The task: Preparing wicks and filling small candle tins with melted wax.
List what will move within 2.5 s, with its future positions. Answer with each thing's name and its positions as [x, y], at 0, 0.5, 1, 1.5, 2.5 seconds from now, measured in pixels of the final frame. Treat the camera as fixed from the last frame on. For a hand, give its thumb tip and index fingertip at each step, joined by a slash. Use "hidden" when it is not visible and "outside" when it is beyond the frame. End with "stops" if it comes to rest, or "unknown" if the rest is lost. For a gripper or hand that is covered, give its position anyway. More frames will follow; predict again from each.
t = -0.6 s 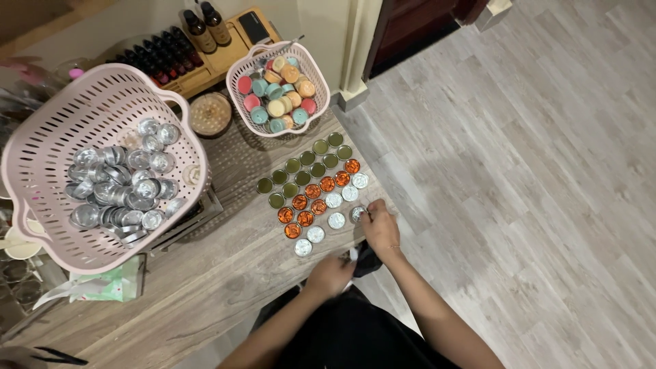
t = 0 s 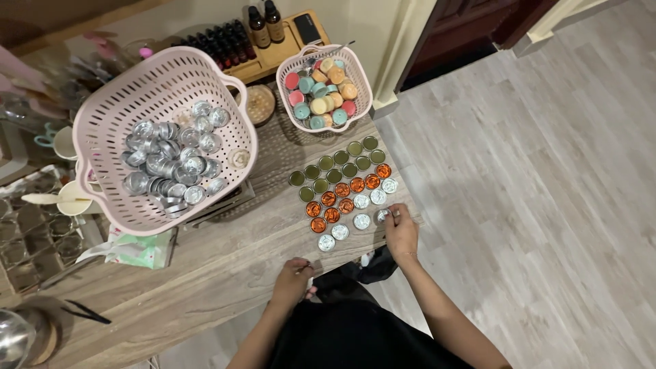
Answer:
small tin of white wax: [383, 216] [379, 212] [377, 209] [347, 230] hidden
crumpled white tissue: [310, 285] [321, 270] [323, 264] [245, 287] [90, 251]
left hand: [311, 270]/[306, 263] [322, 254]/[314, 248] [323, 248]/[321, 242] [245, 259]/[248, 269] [107, 230]/[116, 201]
right hand: [388, 215]/[392, 211] [384, 214]/[387, 209] [386, 216]/[387, 208] [274, 181]/[281, 159] [182, 175]/[184, 160]

